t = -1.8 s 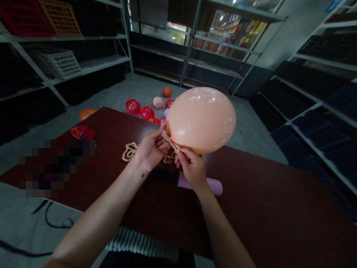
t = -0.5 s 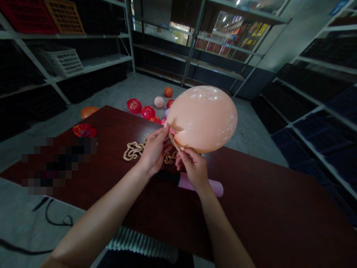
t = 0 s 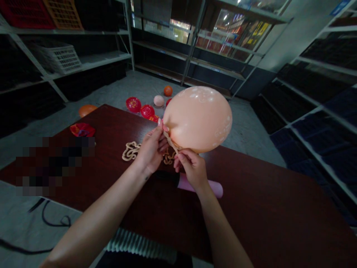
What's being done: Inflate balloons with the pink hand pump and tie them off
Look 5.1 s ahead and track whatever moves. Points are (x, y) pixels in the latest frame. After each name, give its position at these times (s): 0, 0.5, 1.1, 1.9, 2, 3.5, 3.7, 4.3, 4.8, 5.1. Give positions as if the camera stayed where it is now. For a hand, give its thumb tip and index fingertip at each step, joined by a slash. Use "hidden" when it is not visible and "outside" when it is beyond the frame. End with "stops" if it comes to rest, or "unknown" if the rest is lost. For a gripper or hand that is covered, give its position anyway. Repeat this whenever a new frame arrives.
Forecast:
peach balloon with white print: (198, 119) (187, 99) (235, 44) (179, 112) stops
pink hand pump: (192, 185) (192, 185) (192, 185) (189, 183) (187, 179) (179, 182) (174, 190) (183, 177) (190, 173) (190, 174)
red balloon with blue print: (82, 130) (82, 130) (82, 130) (82, 130) (82, 130) (97, 127) (87, 130) (154, 151) (174, 153) (178, 148)
left hand: (166, 118)/(166, 133) (196, 145)/(201, 154) (241, 100)/(242, 86) (142, 148)/(144, 143) (143, 151)/(145, 146) (102, 131)/(100, 124) (90, 130)/(81, 124) (161, 132)/(157, 142) (174, 132)/(173, 147) (167, 130)/(174, 138)
right hand: (178, 152)/(175, 158) (194, 146)/(189, 145) (198, 147)/(195, 143) (185, 176)/(184, 168) (186, 184)/(185, 173) (180, 169)/(171, 175) (173, 174)/(166, 181) (183, 169)/(176, 161) (190, 164)/(180, 160) (192, 165)/(178, 157)

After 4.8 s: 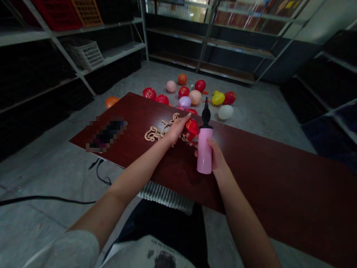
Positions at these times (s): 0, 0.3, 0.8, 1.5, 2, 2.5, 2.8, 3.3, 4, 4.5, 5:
pink hand pump: (205, 145) (206, 145) (212, 144) (209, 145) (205, 155) stops
red balloon with blue print: (192, 128) (195, 125) (203, 131) (197, 128) (171, 108) (172, 107) (174, 107) (178, 110) (180, 112) (181, 112) (177, 114)
left hand: (191, 112)/(190, 126) (185, 110)/(191, 118) (201, 123)/(203, 138) (200, 127)/(202, 125) (175, 111)/(175, 106) (174, 108)/(176, 103) (178, 109)/(179, 104) (186, 112)/(185, 107) (188, 113)/(188, 110) (189, 115)/(193, 114) (181, 107)/(192, 113)
right hand: (206, 139)/(196, 137) (207, 138)/(194, 134) (217, 137)/(202, 131) (210, 141)/(199, 136) (203, 148)/(191, 144) (198, 150)/(189, 148) (199, 149)/(189, 147) (201, 147)/(189, 144) (203, 146)/(189, 143) (203, 146)/(190, 143) (198, 148)/(190, 149)

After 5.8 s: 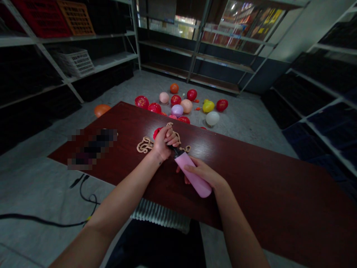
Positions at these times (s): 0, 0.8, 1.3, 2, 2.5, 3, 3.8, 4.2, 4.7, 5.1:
pink hand pump: (190, 171) (198, 169) (197, 156) (191, 154) (191, 150) (194, 151) (197, 153) (190, 153) (189, 151) (195, 150)
red balloon with blue print: (158, 134) (132, 117) (132, 124) (144, 127) (139, 124) (124, 125) (120, 121) (135, 120) (138, 122) (126, 121)
left hand: (171, 126)/(166, 136) (148, 118)/(144, 130) (149, 121)/(148, 132) (161, 127)/(162, 138) (155, 121)/(158, 135) (137, 115)/(146, 131) (143, 118)/(144, 132) (158, 121)/(158, 136) (154, 118)/(158, 136) (145, 117)/(148, 132)
right hand: (182, 167)/(178, 162) (193, 174)/(189, 163) (195, 161)/(197, 153) (189, 156)/(192, 149) (187, 154)/(193, 147) (191, 154)/(197, 146) (192, 156)/(198, 149) (185, 155)/(192, 148) (184, 154)/(191, 144) (193, 153)/(199, 143)

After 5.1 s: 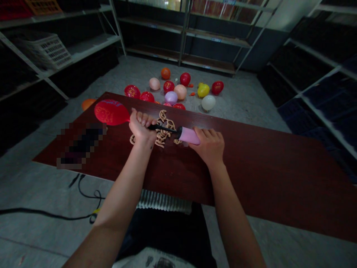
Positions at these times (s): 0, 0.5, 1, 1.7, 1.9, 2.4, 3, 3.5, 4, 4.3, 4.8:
pink hand pump: (191, 136) (195, 136) (188, 138) (185, 137) (190, 136) (199, 136) (190, 137) (184, 135) (192, 133) (201, 132) (197, 134)
red balloon with blue print: (112, 112) (100, 118) (114, 114) (118, 111) (109, 115) (100, 118) (122, 113) (122, 110) (110, 115) (101, 116) (106, 117)
left hand: (133, 107)/(138, 122) (114, 105)/(129, 123) (139, 107)/(143, 126) (137, 106)/(145, 123) (129, 107)/(137, 122) (122, 108)/(130, 123) (141, 105)/(150, 125) (141, 105)/(150, 122) (130, 108)/(137, 120) (122, 107)/(129, 120) (127, 110)/(134, 121)
right hand: (189, 140)/(195, 129) (193, 139)/(199, 129) (183, 142)/(190, 130) (181, 141)/(190, 130) (186, 140)/(195, 129) (197, 138)/(203, 129) (186, 140)/(193, 130) (180, 139)/(188, 128) (192, 137)/(196, 127) (203, 136)/(206, 126) (199, 138)/(202, 131)

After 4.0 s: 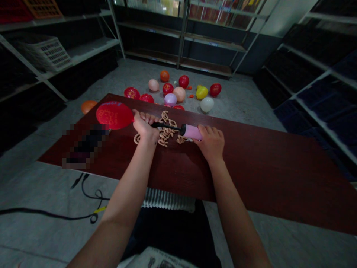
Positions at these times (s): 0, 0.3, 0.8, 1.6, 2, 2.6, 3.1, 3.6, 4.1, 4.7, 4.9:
pink hand pump: (194, 132) (203, 132) (199, 134) (190, 133) (202, 131) (197, 135) (188, 135) (194, 133) (203, 133) (190, 136) (188, 136)
red balloon with blue print: (115, 115) (106, 116) (112, 117) (123, 113) (106, 117) (107, 116) (127, 114) (115, 116) (101, 118) (128, 112) (130, 111)
left hand: (134, 108)/(142, 120) (127, 108)/(134, 119) (131, 110)/(138, 121) (140, 104)/(152, 120) (127, 109)/(135, 119) (128, 110)/(136, 122) (149, 109)/(158, 124) (138, 109)/(146, 122) (127, 109)/(133, 121) (154, 111)/(155, 124) (156, 109)/(157, 124)
right hand: (194, 136)/(198, 126) (205, 135)/(208, 125) (201, 137)/(204, 130) (190, 137)/(195, 126) (204, 134)/(207, 125) (198, 138)/(202, 131) (186, 141)/(191, 132) (195, 138)/(199, 127) (205, 136)/(208, 127) (190, 141)/(195, 133) (187, 141)/(193, 132)

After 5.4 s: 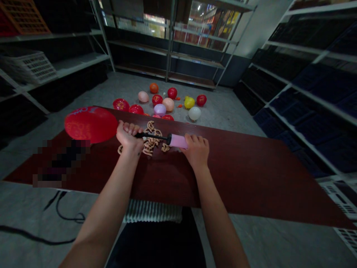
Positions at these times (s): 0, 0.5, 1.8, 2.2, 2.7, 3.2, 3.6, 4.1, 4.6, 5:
pink hand pump: (180, 141) (187, 142) (182, 141) (187, 142) (176, 145) (176, 143) (188, 141) (184, 143) (173, 145) (175, 143)
red balloon with blue print: (91, 124) (82, 129) (86, 128) (82, 132) (107, 126) (96, 123) (80, 129) (84, 132) (107, 124) (94, 129)
left hand: (122, 120)/(125, 131) (116, 121)/(119, 133) (121, 120)/(125, 132) (115, 122)/(118, 133) (137, 122)/(141, 136) (130, 116)/(137, 134) (115, 119)/(121, 134) (119, 122)/(124, 135) (137, 121)/(142, 136) (127, 121)/(135, 135)
right hand: (182, 146)/(186, 136) (189, 145)/(192, 136) (184, 145)/(187, 136) (190, 145)/(193, 137) (178, 149)/(182, 143) (177, 147)/(181, 139) (192, 143)/(195, 136) (187, 144)/(190, 140) (175, 148)/(178, 144) (178, 145)/(181, 140)

